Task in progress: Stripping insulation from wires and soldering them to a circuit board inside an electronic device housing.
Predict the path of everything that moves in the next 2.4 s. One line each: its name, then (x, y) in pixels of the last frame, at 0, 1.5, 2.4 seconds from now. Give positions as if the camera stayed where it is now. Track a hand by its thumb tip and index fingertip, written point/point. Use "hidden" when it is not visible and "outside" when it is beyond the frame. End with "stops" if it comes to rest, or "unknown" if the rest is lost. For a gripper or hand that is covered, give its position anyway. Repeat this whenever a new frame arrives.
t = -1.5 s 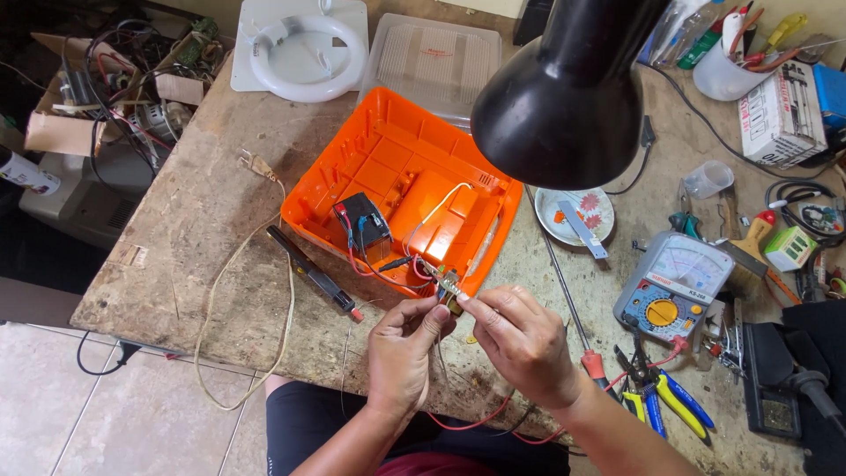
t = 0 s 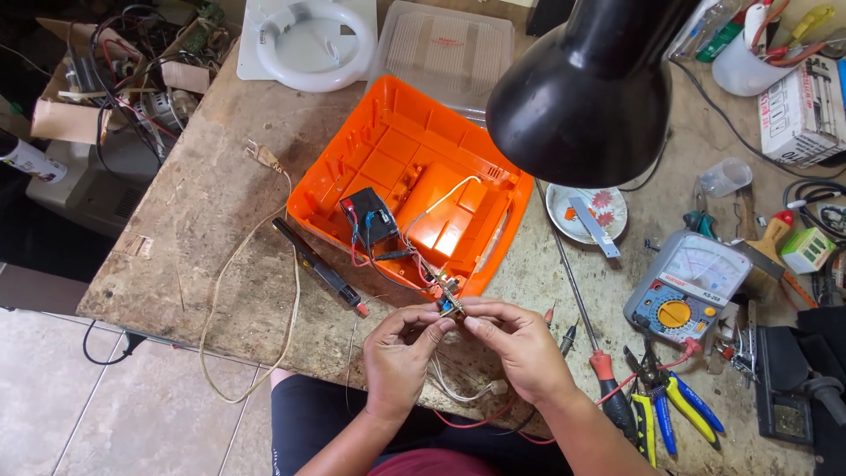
narrow green circuit board: (448, 296) (463, 274) (463, 275)
left hand: (450, 324)/(441, 317) (456, 333)/(447, 325) (463, 341)/(444, 324)
right hand: (471, 324)/(463, 312) (471, 335)/(462, 328) (472, 341)/(479, 327)

